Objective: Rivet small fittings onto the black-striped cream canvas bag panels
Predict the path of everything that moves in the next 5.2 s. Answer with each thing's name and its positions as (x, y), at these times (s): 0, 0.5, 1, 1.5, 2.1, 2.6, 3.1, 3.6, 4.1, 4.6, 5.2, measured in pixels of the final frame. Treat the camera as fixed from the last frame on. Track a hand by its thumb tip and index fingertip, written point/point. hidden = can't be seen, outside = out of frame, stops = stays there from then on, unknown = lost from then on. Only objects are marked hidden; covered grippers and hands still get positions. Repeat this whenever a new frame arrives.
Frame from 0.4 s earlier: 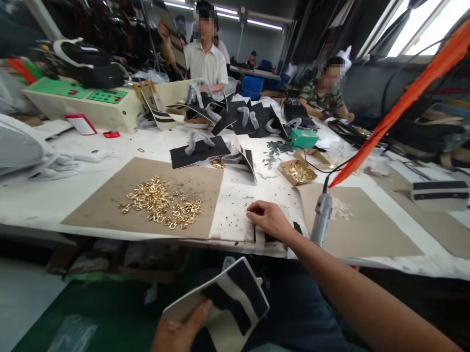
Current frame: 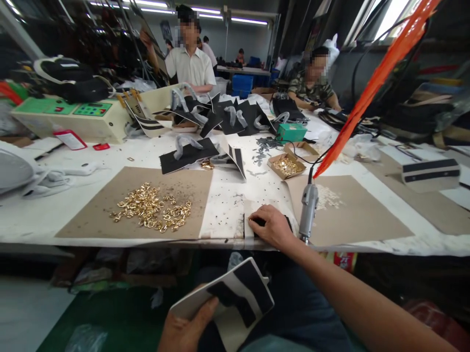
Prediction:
black-striped cream canvas panel: (229, 304) (237, 300) (239, 295) (238, 290) (240, 292) (232, 269) (259, 272) (275, 277) (269, 265) (269, 263) (264, 265)
gold oval ring fitting: (244, 213) (258, 217) (257, 218) (255, 220) (254, 224) (254, 224) hidden hidden hidden hidden hidden
left hand: (215, 299)/(217, 287) (224, 294)/(222, 283) (231, 288)/(231, 283) (231, 283)/(232, 278) (221, 284)/(222, 275) (218, 256)/(215, 244) (246, 245)/(242, 236) (259, 236)/(256, 228) (255, 217)/(252, 213) (254, 216)/(252, 215) (258, 219)/(258, 202)
right hand: (251, 221)/(250, 222) (259, 221)/(258, 217) (258, 222)/(258, 221) (257, 222)/(254, 220) (258, 223)/(256, 226) (259, 223)/(256, 225) (279, 225)/(266, 221) (268, 236)/(269, 242) (263, 217)/(264, 221) (261, 217)/(264, 220) (261, 215)/(263, 215)

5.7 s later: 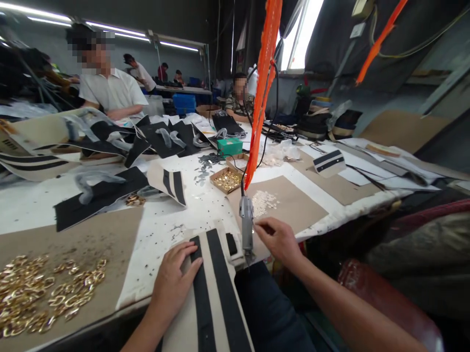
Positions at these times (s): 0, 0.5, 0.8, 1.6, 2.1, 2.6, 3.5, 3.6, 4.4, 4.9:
black-striped cream canvas panel: (209, 298) (208, 296) (209, 306) (210, 322) (206, 313) (208, 313) (209, 320) (210, 319) (214, 280) (206, 325)
grey electric screwdriver on orange strap: (247, 225) (247, 225) (247, 225) (247, 225) (247, 225) (245, 220) (202, 216) (203, 216) (177, 232) (185, 221)
small oval metal backing plate: hidden hidden (263, 214) (197, 256) stops
right hand: (256, 227)/(253, 229) (264, 215)/(262, 216) (265, 215)/(265, 218) (196, 256)/(197, 260) (205, 248)/(203, 249) (239, 236)/(247, 224) (179, 225)/(185, 221) (179, 225)/(185, 222) (162, 246)/(178, 242) (165, 237)/(176, 239)

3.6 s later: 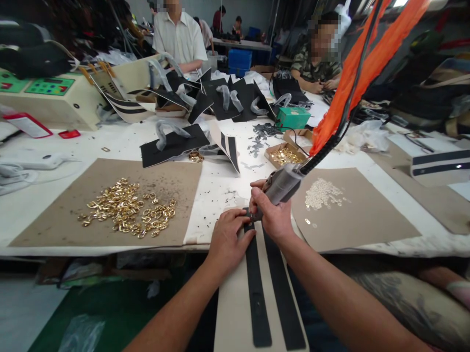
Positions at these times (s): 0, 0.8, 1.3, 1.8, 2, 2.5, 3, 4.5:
black-striped cream canvas panel: (261, 284) (262, 250) (258, 287) (260, 278) (261, 279) (258, 256) (202, 256) (203, 320)
grey electric screwdriver on orange strap: (280, 187) (245, 194) (257, 187) (335, 215) (338, 215) (333, 214) (327, 212) (334, 222)
left hand: (252, 231)/(252, 222) (244, 225)/(244, 212) (252, 230)/(250, 218) (246, 236)/(251, 226) (228, 248)/(243, 238) (241, 267)/(244, 251) (200, 276)/(191, 242) (187, 326)/(202, 300)
right hand: (253, 189)/(253, 187) (231, 204)/(245, 206) (237, 196)/(243, 201) (324, 222)/(323, 213) (332, 228)/(335, 213) (328, 229)/(334, 213) (322, 224)/(325, 211) (173, 213)/(170, 211)

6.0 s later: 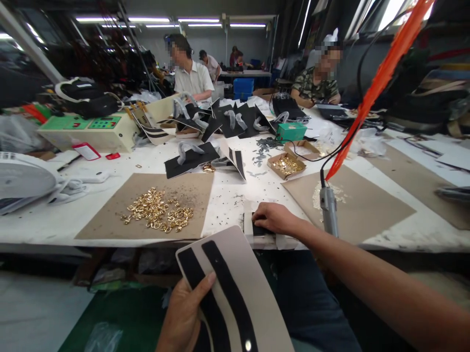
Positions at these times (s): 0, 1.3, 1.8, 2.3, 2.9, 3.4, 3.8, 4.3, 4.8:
black-striped cream canvas panel: (231, 298) hidden hidden (250, 280) (270, 295) (269, 270) (269, 266) (268, 264) (266, 258)
small oval metal backing plate: (248, 345) hidden hidden hidden (276, 334) (267, 286) (268, 281) (268, 280) (263, 276)

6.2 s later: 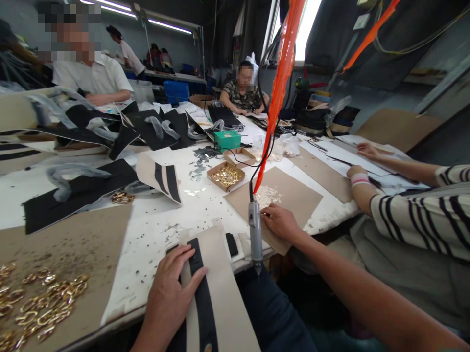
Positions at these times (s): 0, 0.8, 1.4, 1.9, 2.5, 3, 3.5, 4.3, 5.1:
black-striped cream canvas panel: (214, 301) (206, 318) outside outside outside outside outside outside (203, 312)
grey electric screwdriver on orange strap: (255, 233) (255, 233) (255, 233) (255, 233) (255, 233) (244, 221) (205, 215) (196, 229) (223, 229)
small oval metal backing plate: (208, 348) (209, 350) outside outside outside outside outside outside hidden
small oval metal backing plate: hidden (262, 220) (223, 247) (191, 263) (188, 267) stops
left hand: (202, 266)/(193, 253) (200, 268)/(194, 254) (202, 277)/(194, 260) (203, 280)/(194, 259) (203, 277)/(194, 260) (204, 279)/(195, 259) (204, 280)/(196, 261) (204, 275)/(194, 254) (193, 274)/(188, 257)
right hand: (265, 215)/(260, 215) (265, 221)/(266, 221) (230, 246)/(231, 250) (197, 261)/(201, 267) (234, 252)/(238, 237) (228, 237)/(227, 224) (170, 236)/(185, 240) (160, 258)/(175, 257) (229, 256)/(228, 231)

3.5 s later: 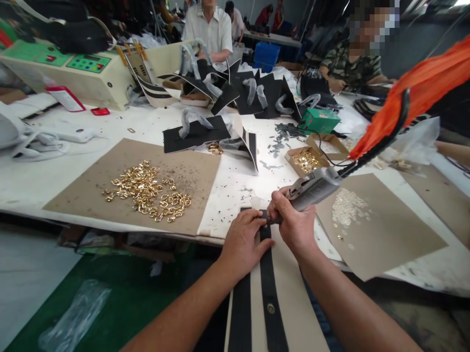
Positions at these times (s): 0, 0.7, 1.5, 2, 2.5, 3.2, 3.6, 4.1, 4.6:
black-striped cream canvas panel: (273, 291) (274, 289) (304, 277) outside outside hidden hidden hidden hidden
black-striped cream canvas panel: (245, 144) (245, 144) (245, 144) (245, 144) (245, 144) (240, 143) (234, 204) (224, 313) (234, 288)
grey electric screwdriver on orange strap: (310, 190) (286, 198) (301, 210) (320, 225) stops
left hand: (272, 243)/(270, 224) (274, 240)/(269, 218) (262, 232)/(261, 217) (255, 213)/(246, 203) (252, 168)/(242, 169) (224, 140)/(227, 144) (129, 187)/(149, 172) (115, 327)/(172, 286) (191, 303)/(193, 281)
right hand: (274, 194)/(279, 203) (257, 206)/(266, 213) (313, 240)/(314, 215) (324, 335)/(306, 323) outside (406, 224)/(378, 217) (287, 221)/(298, 145) (209, 287)/(222, 289) (183, 217)/(181, 212)

